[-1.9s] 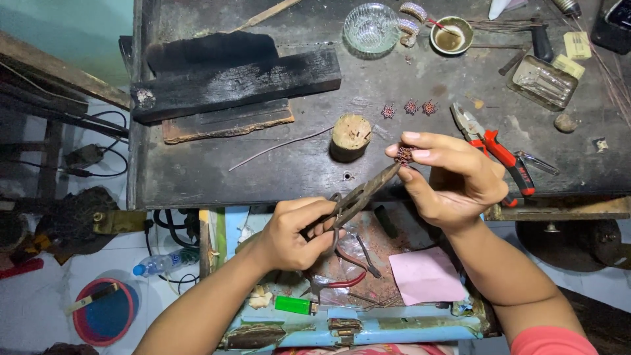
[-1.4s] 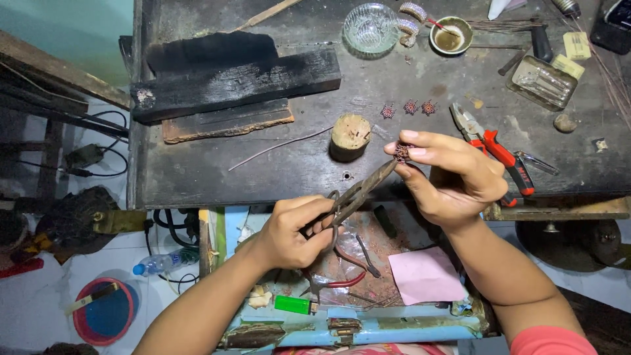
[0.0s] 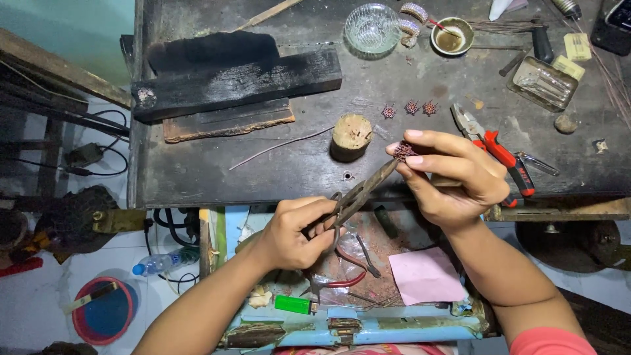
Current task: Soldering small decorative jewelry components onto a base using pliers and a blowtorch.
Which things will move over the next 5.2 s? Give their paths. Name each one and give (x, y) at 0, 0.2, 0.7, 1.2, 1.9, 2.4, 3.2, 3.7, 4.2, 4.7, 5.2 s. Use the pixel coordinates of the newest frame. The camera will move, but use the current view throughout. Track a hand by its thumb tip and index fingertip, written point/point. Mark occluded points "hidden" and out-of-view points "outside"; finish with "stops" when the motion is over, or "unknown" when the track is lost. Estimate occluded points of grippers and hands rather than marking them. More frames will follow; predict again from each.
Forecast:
right hand: (394, 162)/(407, 168) (390, 160)/(404, 168) (391, 158)/(401, 167) (393, 157)/(404, 166) (400, 156)/(426, 147) (398, 154)/(414, 159) (394, 152)/(405, 158) (393, 152)/(403, 158) (392, 151)/(403, 158) (405, 155)/(436, 141) (397, 156)/(413, 161)

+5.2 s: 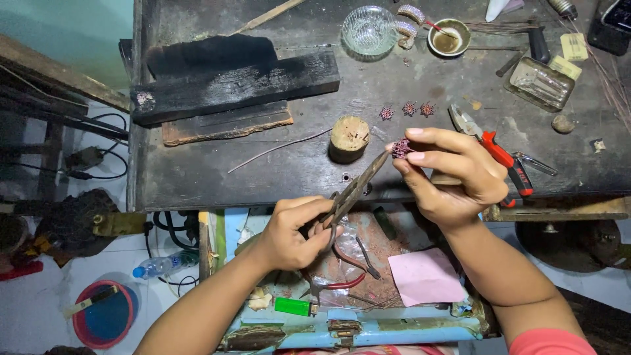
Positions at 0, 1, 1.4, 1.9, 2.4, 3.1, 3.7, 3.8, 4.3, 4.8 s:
metal shears: (351, 193) (352, 196) (352, 195) (349, 194) (350, 194) (297, 156) (329, 184) stops
star-shaped jewelry piece: (400, 149) (399, 147) (397, 147) (395, 147) (398, 148) (403, 137) (435, 102) (413, 112) (407, 122) (408, 122)
left hand: (338, 221)/(337, 223) (336, 222)/(334, 225) (335, 222)/(334, 227) (336, 222)/(334, 224) (337, 222)/(333, 224) (295, 177)/(296, 164) (288, 184)/(305, 170) (290, 186)/(305, 170) (293, 189)/(309, 167) (302, 183)/(313, 176)
right hand: (394, 157)/(411, 162) (395, 155)/(406, 162) (396, 155)/(405, 164) (391, 154)/(414, 151) (386, 154)/(400, 161) (404, 152)/(447, 123) (429, 103)/(437, 82) (408, 121)/(415, 98) (404, 131)/(414, 100) (401, 132)/(399, 95)

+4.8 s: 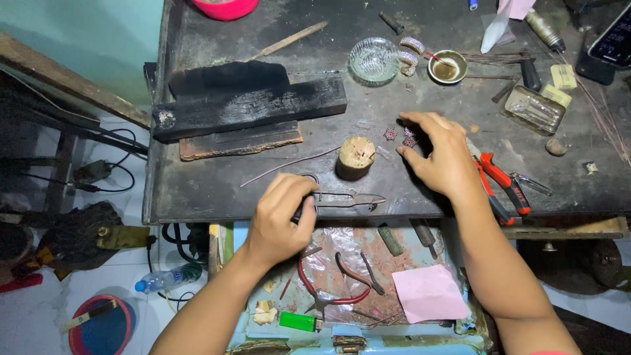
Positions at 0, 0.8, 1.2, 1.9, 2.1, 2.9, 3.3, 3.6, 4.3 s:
star-shaped jewelry piece: (409, 142) (411, 138) (414, 138) (411, 138) (400, 138) (322, 96) (281, 96) (287, 91) (292, 94)
star-shaped jewelry piece: (389, 134) (389, 134) (389, 134) (389, 134) (389, 134) (314, 98) (274, 100) stops
left hand: (310, 197)/(320, 191) (325, 210)/(332, 206) (324, 206)/(328, 199) (324, 205)/(328, 195) (326, 205)/(330, 196) (325, 200)/(325, 191) (321, 199)/(321, 188) (320, 197)/(319, 185) (322, 197)/(322, 183)
right hand: (402, 151)/(401, 117) (406, 149)/(404, 120) (410, 146)/(405, 120) (401, 147)/(398, 121) (394, 143)/(390, 122) (316, 106)/(313, 92) (277, 107)/(272, 93) (282, 102)/(272, 76) (285, 106)/(274, 78)

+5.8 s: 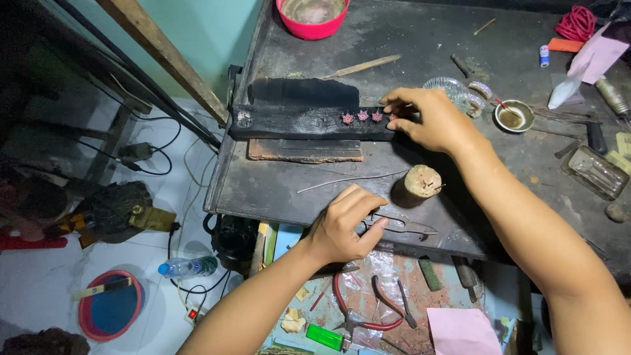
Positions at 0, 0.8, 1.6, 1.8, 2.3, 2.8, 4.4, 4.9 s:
star-shaped jewelry piece: (392, 117) (415, 124) stops
light blue drawer: (383, 301) (383, 301) (395, 294) (394, 270) (395, 267) (407, 282) stops
metal blowtorch: hidden hidden hidden hidden (223, 99) (211, 105) (413, 210) (405, 214)
left hand: (387, 218)/(388, 205) (397, 286)/(411, 253) (358, 341)/(352, 312) (346, 286)/(341, 271) (206, 142)/(210, 140) (194, 148)/(200, 154) unknown
right hand: (390, 127)/(386, 103) (498, 205)/(496, 218) (436, 296)/(437, 292) (399, 292)/(398, 289) (385, 287)/(390, 284) (387, 291)/(390, 288) (399, 282)/(377, 277) (396, 277)/(371, 276)

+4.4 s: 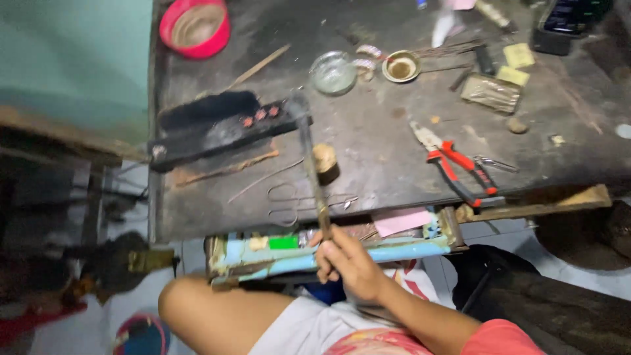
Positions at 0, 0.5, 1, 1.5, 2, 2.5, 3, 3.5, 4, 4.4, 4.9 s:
metal blowtorch: (314, 177) (315, 183) (343, 185) (337, 192) (332, 183) (317, 185) (307, 181) (290, 191) (292, 181) (262, 183) (229, 182)
green lighter: (286, 243) (286, 243) (286, 243) (297, 236) (272, 197) (288, 157) (273, 176) (250, 185) (276, 225) (268, 238) (268, 238)
right hand: (326, 244)/(312, 245) (328, 241)/(309, 246) (339, 243)/(326, 236) (341, 259)/(352, 215) (338, 254)/(347, 213) (319, 253)/(333, 205) (311, 249)/(325, 201) (298, 257)/(307, 209) (297, 242)/(308, 194) (275, 242)/(277, 193) (382, 179)/(387, 156)

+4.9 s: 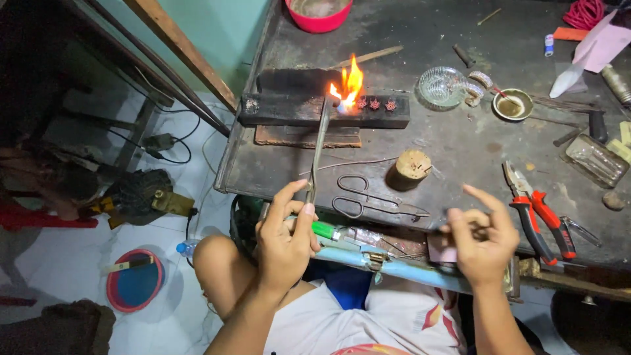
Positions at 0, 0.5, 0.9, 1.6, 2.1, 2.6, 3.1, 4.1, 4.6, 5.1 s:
left hand: (308, 207)/(306, 183) (310, 202)/(309, 178) (309, 197)/(308, 173) (306, 199)/(307, 171) (308, 199)/(311, 171) (307, 198)/(309, 170) (305, 200)/(307, 171) (306, 201)/(307, 175) (305, 200)/(306, 174) (302, 199)/(306, 169)
right hand: (451, 211)/(464, 190) (471, 209)/(477, 205) (469, 210)/(475, 207) (467, 209)/(471, 207) stops

